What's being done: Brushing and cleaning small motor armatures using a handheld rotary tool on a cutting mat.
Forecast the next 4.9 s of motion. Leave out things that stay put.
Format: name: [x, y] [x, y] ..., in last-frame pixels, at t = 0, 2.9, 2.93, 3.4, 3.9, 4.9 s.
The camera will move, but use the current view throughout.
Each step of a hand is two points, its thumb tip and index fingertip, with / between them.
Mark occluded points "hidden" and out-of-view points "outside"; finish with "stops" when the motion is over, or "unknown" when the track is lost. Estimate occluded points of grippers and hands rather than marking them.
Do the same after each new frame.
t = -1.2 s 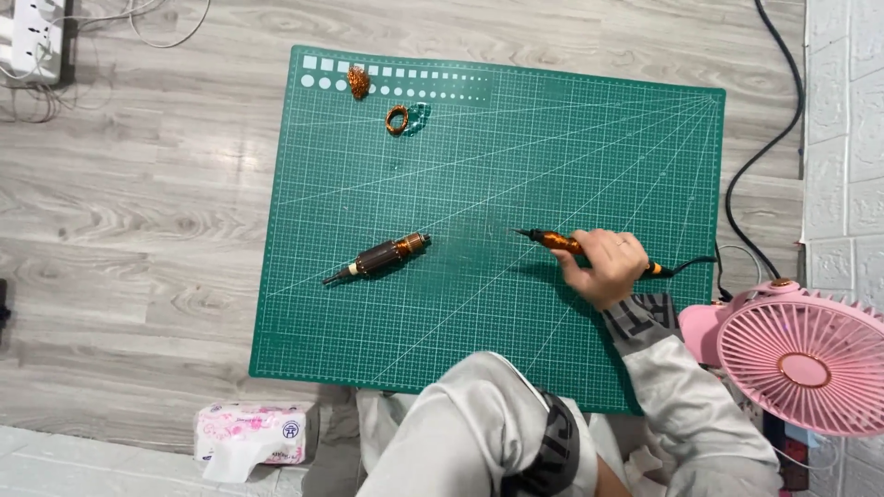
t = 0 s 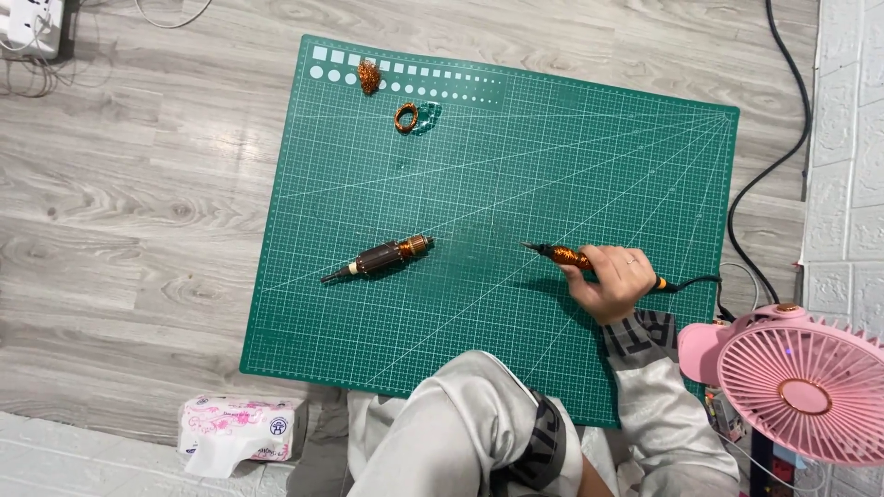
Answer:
left hand: outside [610, 483]/[615, 468] [600, 474]/[611, 455] [508, 272]/[480, 260] [516, 263]/[477, 252] [524, 263]/[518, 264]
right hand: [561, 268]/[579, 252] [567, 256]/[585, 249] [566, 255]/[584, 249] [573, 256]/[593, 240] [554, 258]/[576, 243] [543, 274]/[557, 254]

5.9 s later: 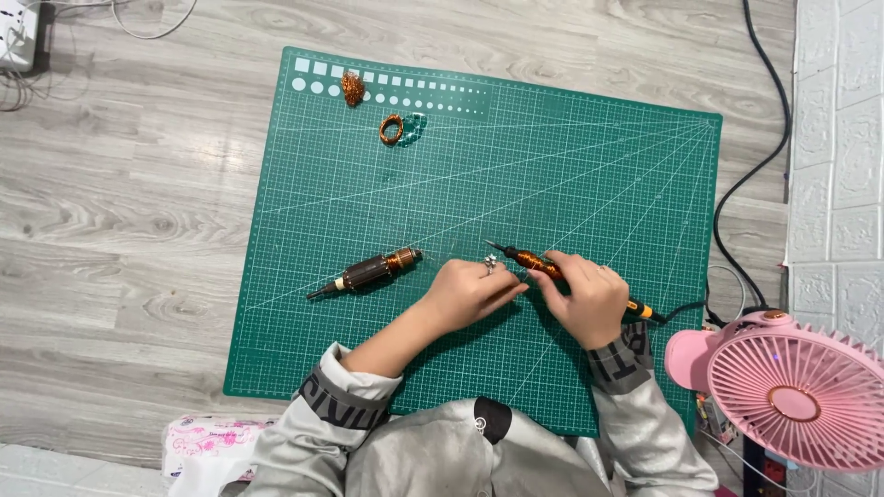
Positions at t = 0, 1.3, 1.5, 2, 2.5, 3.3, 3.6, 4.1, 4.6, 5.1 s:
black and orange corded tool wrapped in copper wire: [569, 277] [552, 299] [552, 302] [557, 298] [573, 279] [569, 279] [568, 283] [544, 297] [561, 279] [571, 271]
left hand: [519, 284]/[511, 285] [501, 286]/[488, 281] [499, 289]/[492, 284] [518, 292]/[508, 287] [527, 285]/[528, 281] [523, 285]/[520, 279] [521, 289]/[515, 283] [499, 283]/[490, 279] [517, 268]/[512, 267] [527, 278]/[530, 271]
right hand: [532, 272]/[548, 256] [514, 310]/[529, 293] [511, 313]/[524, 297] [512, 305]/[527, 291] [536, 274]/[552, 261] [530, 282]/[549, 267] [531, 291]/[547, 276] [514, 310]/[516, 289] [526, 274]/[529, 252] [544, 265]/[550, 246]

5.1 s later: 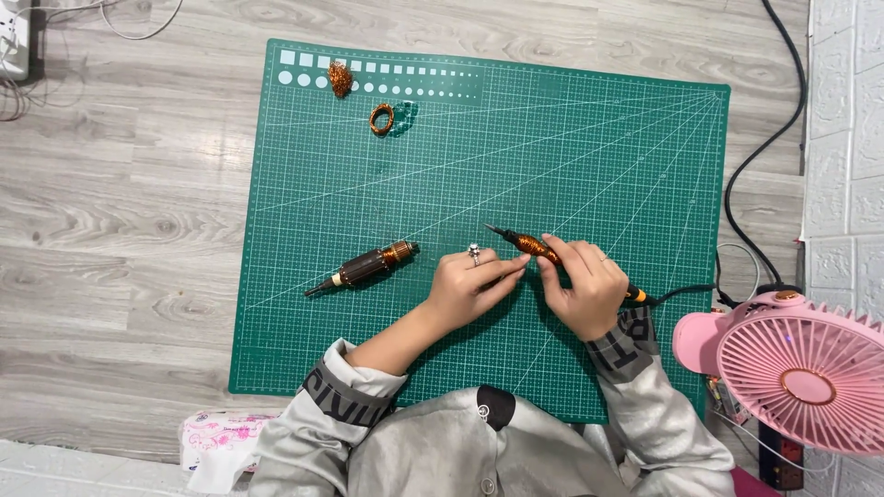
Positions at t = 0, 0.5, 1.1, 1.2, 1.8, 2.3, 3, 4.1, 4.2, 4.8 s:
black and orange corded tool wrapped in copper wire: [566, 262] [565, 264] [563, 267] [563, 267] [562, 267] [561, 268] [561, 269] [552, 283] stops
left hand: [520, 272]/[524, 265] [518, 271]/[519, 265] [525, 276]/[525, 251] [526, 277]/[526, 258] [520, 277]/[523, 251] [525, 278]/[527, 251] [525, 280]/[528, 252] [501, 282]/[506, 277] [502, 281]/[503, 276] [499, 269]/[489, 263]
right hand: [538, 257]/[544, 237] [537, 262]/[542, 242] [536, 269]/[538, 248] [536, 268]/[538, 248] [536, 269]/[539, 248] [535, 269]/[537, 249] [535, 270]/[537, 250] [519, 294]/[527, 268] [518, 296]/[527, 269] [509, 295]/[513, 277]

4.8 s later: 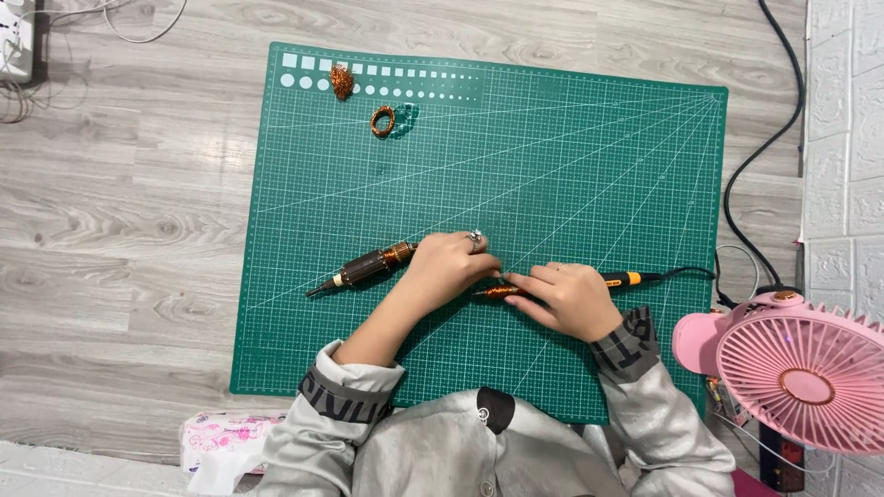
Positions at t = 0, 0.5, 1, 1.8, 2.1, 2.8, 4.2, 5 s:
black and orange corded tool wrapped in copper wire: [551, 286] [558, 276] [565, 268] [563, 267] [563, 269] [561, 275] [573, 264] [572, 271]
left hand: [500, 270]/[489, 264] [515, 266]/[510, 269] [522, 277]/[523, 272] [518, 272]/[518, 260] [518, 273]/[518, 265] [521, 278]/[525, 259] [532, 294]/[527, 292] [519, 272]/[525, 252]
right hand: [509, 297]/[513, 279] [519, 275]/[526, 255] [533, 263]/[543, 246] [534, 265]/[544, 248] [523, 278]/[543, 242] [523, 287]/[551, 255] [533, 263]/[563, 265] [530, 276]/[568, 278]

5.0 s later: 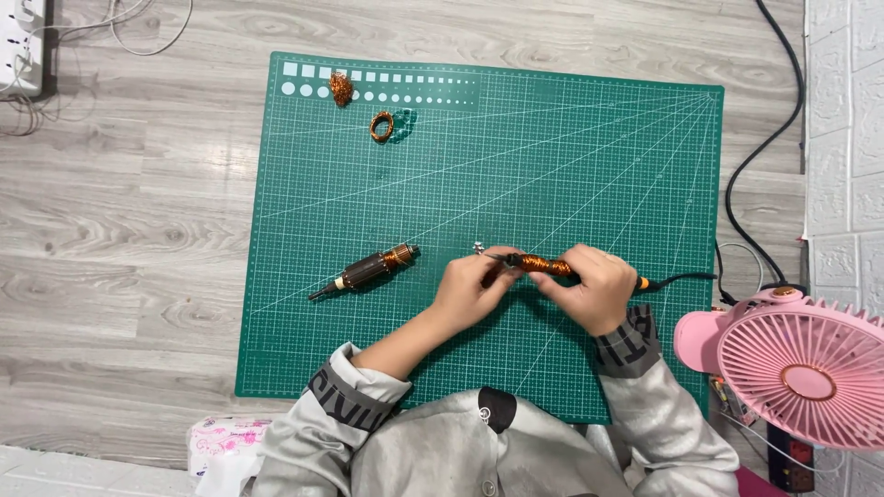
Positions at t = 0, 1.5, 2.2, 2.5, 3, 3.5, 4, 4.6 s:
black and orange corded tool wrapped in copper wire: [568, 269] [568, 264] [556, 256] [552, 277] stops
left hand: [516, 271]/[521, 252] [488, 251]/[480, 251] [466, 237]/[484, 228] [533, 374]/[570, 314] [553, 372]/[582, 364] [555, 392]/[593, 358] [539, 486]/[595, 412] [554, 434]/[581, 338]
right hand: [527, 275]/[564, 277] [527, 270]/[561, 264] [508, 256]/[534, 229] [530, 305]/[534, 227] [527, 292]/[551, 248] [525, 305]/[548, 253] [549, 468]/[499, 387] [587, 373]/[518, 346]

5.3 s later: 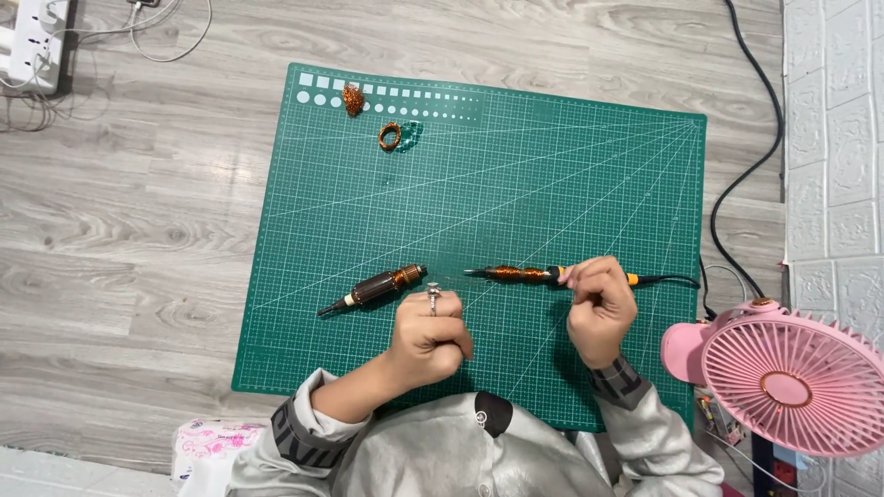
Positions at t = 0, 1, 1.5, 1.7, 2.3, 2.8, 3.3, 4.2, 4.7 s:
black and orange corded tool wrapped in copper wire: [552, 276] [513, 271] [536, 256] [542, 253] [561, 254] [568, 258] [573, 258] [567, 262] [566, 253]
left hand: [452, 331]/[467, 358] [456, 285]/[454, 244] [456, 263]/[459, 240] [443, 284]/[462, 283] [396, 462]/[412, 488] [483, 245]/[480, 208] [524, 251]/[524, 245] [530, 269]/[527, 251] [528, 265]/[523, 246]
right hand: [582, 273]/[574, 300] [478, 279]/[480, 251] [505, 255]/[513, 243] [510, 253]/[521, 242] [530, 248]/[540, 236] [535, 252]/[545, 238] [538, 252]/[549, 240] [531, 268]/[544, 245] [534, 261]/[555, 233]

